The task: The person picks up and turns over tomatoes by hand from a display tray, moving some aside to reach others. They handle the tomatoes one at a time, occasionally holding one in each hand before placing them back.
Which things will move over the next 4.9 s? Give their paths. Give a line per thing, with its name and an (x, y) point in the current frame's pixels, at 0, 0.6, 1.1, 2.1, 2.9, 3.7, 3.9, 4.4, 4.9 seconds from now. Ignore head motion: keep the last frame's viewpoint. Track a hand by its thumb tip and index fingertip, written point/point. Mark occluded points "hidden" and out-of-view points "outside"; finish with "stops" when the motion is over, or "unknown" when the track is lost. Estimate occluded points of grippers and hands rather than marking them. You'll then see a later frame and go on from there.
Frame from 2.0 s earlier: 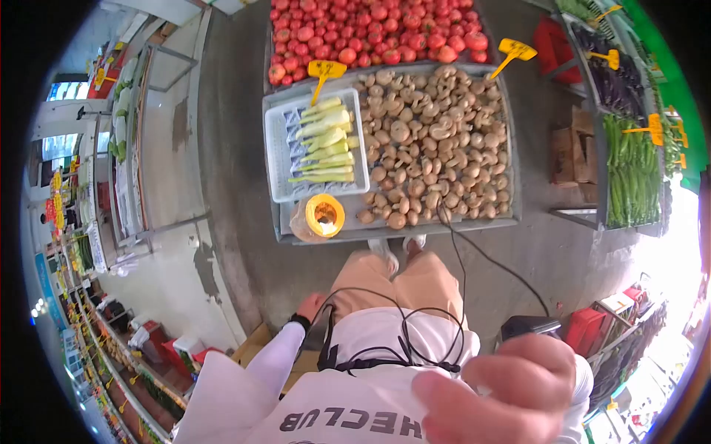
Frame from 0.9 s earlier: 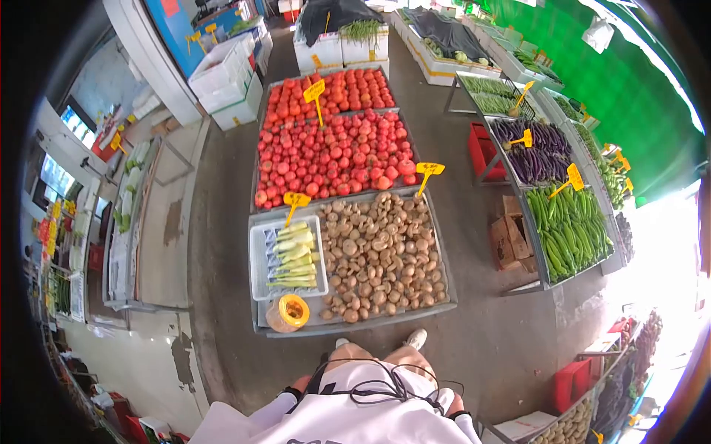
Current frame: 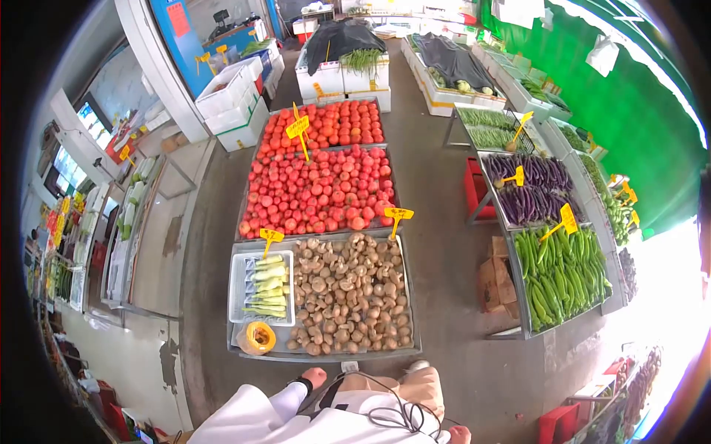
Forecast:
large ribbed red tomato: (383, 209) (383, 209) (383, 209) (383, 209) (383, 209) (383, 210) (383, 211) (394, 218) (398, 204)
left hand: (326, 376)/(326, 377) (414, 378)/(407, 381) (448, 348)/(445, 349) (438, 233)/(436, 239) (422, 194)/(422, 201) (389, 200)/(373, 206) (387, 201)/(372, 210) (393, 208)/(384, 221) (399, 195)/(387, 207)
right hand: (449, 430)/(448, 425) (510, 381)/(508, 374) (506, 354)/(503, 350) (504, 236)/(502, 236) (441, 143)/(439, 146) (392, 187)/(382, 185) stops

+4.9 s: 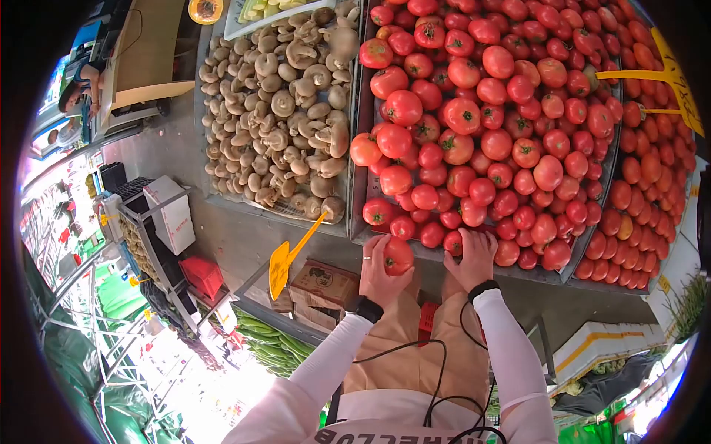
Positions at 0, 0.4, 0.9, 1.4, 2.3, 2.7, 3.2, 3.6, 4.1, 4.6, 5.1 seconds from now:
large ribbed red tomato: (397, 256) (400, 234) (405, 240) (424, 235) stops
round red tomato: (482, 191) (482, 191) (482, 191) (482, 191) (482, 191) (482, 191) (482, 191) (482, 191) (482, 191) (484, 194) (485, 217)
left hand: (410, 269)/(388, 235) (412, 251)/(392, 216) (415, 257)/(398, 221) (431, 253)/(412, 216) (411, 203)/(389, 195) (398, 200)/(384, 197) (403, 208)/(384, 196) (406, 200)/(380, 179) (396, 207)/(380, 192) (436, 226)/(434, 211) (481, 243)/(478, 201)
right hand: (449, 253)/(462, 228) (451, 253)/(467, 228) (463, 259)/(472, 233) (473, 253)/(478, 234) (414, 205)/(421, 180) (398, 196)/(395, 167) (403, 191)/(404, 169) (410, 200)/(412, 183) (447, 221)/(454, 201) (477, 210)/(490, 179) (493, 226)/(499, 207)

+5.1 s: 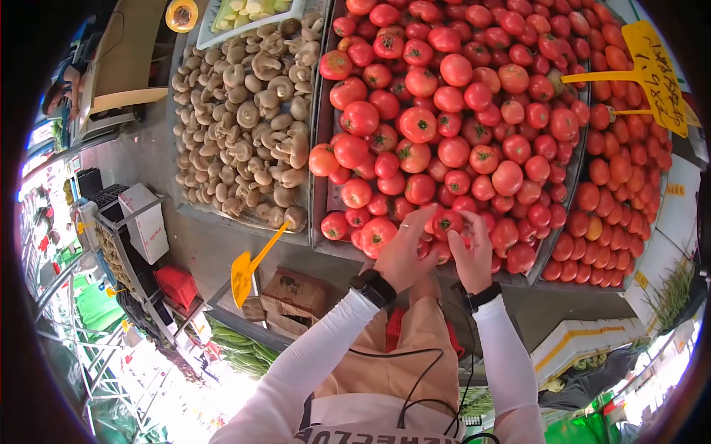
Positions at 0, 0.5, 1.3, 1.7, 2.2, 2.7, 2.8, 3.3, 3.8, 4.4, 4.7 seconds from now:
round red tomato: (447, 223) (500, 234) (468, 269) (444, 274) (431, 277) (415, 266) (415, 264) (415, 261) (413, 259) (408, 254) (410, 249)
deep red tomato: (521, 258) (521, 258) (521, 258) (521, 258) (521, 258) (522, 257) (526, 261) (542, 264) (538, 256) (538, 261) (522, 264)
left hand: (437, 250)/(432, 208) (452, 259)/(448, 231) (449, 254)/(456, 231) (450, 256)/(457, 233) (450, 295)/(448, 259) (439, 279)/(427, 248) (438, 278)/(426, 247) (441, 276)/(428, 243) (440, 273)/(428, 240) (439, 266)/(422, 235) (437, 264)/(425, 232)
right hand: (449, 232)/(455, 214) (494, 248)/(518, 228) (471, 281)/(491, 255) (449, 285)/(468, 261) (468, 280)/(485, 264) (510, 261)/(537, 247) (516, 263)/(541, 251) (530, 265)/(552, 257) (528, 263)/(552, 255) (529, 263)/(552, 252) (515, 268)/(537, 252)

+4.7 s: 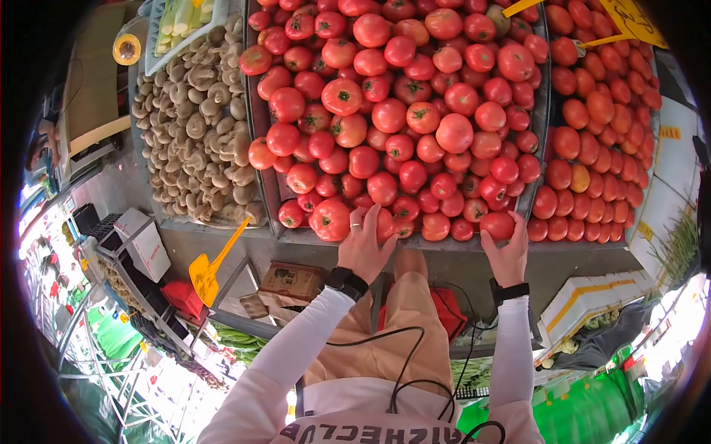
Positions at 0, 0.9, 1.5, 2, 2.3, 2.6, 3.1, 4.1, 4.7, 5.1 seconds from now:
round red tomato: (380, 224) (375, 221) (378, 222) (373, 266) (361, 262) (341, 232) (330, 184) stops
pale pinkish tomato: (454, 133) (451, 135) (455, 143) (455, 223) (436, 249) (423, 240) (374, 230) (387, 265) (381, 231) (374, 224)
left hand: (395, 238)/(375, 206) (387, 234)/(372, 203) (389, 238)/(371, 206) (384, 274)/(368, 252) (374, 275)/(359, 243) (353, 248)/(335, 211) (341, 202)/(328, 169) (348, 230)/(350, 207) (278, 166)/(251, 145) (275, 164)/(248, 146)
right hand: (486, 233)/(510, 212) (431, 140)/(448, 112) (445, 156)/(453, 119) (436, 234)/(457, 204) (418, 258)/(440, 232) (404, 250)/(426, 223) (362, 246)/(370, 215) (365, 283)/(388, 240) (372, 245)/(377, 212) (367, 240)/(368, 210)

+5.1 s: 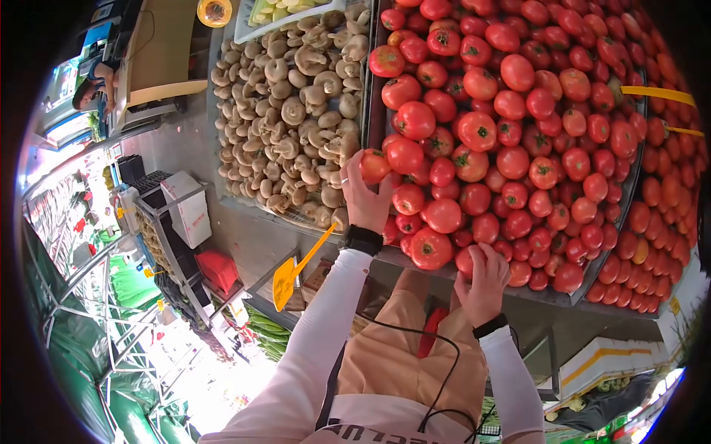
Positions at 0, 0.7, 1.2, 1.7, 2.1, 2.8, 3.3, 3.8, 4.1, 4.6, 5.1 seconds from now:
orange-red tomato: (373, 166) (382, 215) stops
red tomato with orange patch: (404, 155) (403, 157) (401, 163) (413, 179) (392, 164) stops
large tomato with green stem: (477, 131) (477, 131) (477, 131) (477, 131) (477, 131) (472, 131) (481, 178) (487, 200) stops
small red tomato with stem: hidden hidden hidden hidden (502, 130) (502, 130) (502, 130) (502, 130) (502, 130) (505, 137) (462, 153)
left hand: (388, 178)/(361, 151) (391, 228)/(371, 201) (387, 226)/(374, 197) (389, 225)/(377, 198) (390, 224)/(374, 199) (404, 342)/(391, 305) (415, 320)/(393, 288) (415, 313)/(398, 286) stops
right hand: (461, 276)/(472, 249) (403, 180)/(401, 146) (395, 175)/(395, 141) (398, 187)/(404, 159) (393, 167)/(387, 148) (471, 152)/(466, 107) (471, 197)/(487, 157) (478, 214)/(492, 181) (502, 149)/(522, 123) (496, 147)/(503, 124) (452, 184)/(459, 163)

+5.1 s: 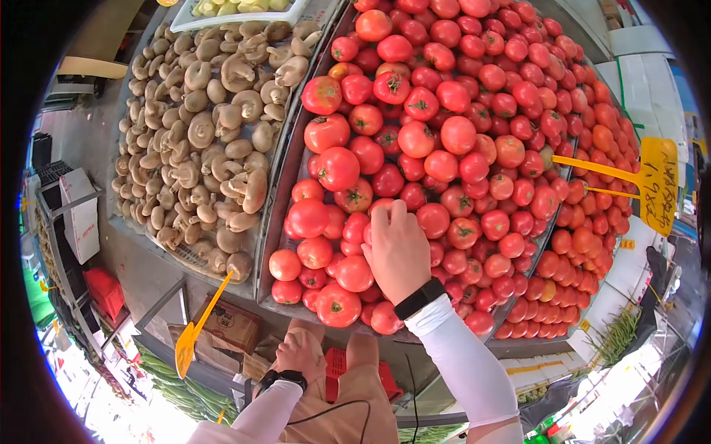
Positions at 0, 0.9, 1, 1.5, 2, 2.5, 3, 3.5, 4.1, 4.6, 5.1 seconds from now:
small red tomato with stem: (383, 210) (379, 194) stops
smooth crimson tomato: (473, 168) (473, 168) (473, 168) (472, 168) (460, 192) (411, 194) (411, 187) stops
smooth light red tomato: (441, 165) (441, 165) (441, 165) (441, 165) (441, 165) (441, 165) (441, 167) (451, 182) (445, 192) stops
plump pink-red tomato: (458, 134) (458, 134) (458, 134) (458, 134) (458, 134) (458, 134) (458, 134) (458, 134) (458, 147) (452, 156) (457, 148)
right hand: (369, 242)/(381, 221) (376, 197)/(389, 180) (392, 190)/(408, 166) (449, 183)/(476, 148) (445, 207)/(466, 177) (406, 207)/(413, 178) (430, 178)/(457, 156) (437, 195)/(459, 165) (442, 164)/(470, 129) (444, 166)/(468, 137) (500, 189)/(516, 167)

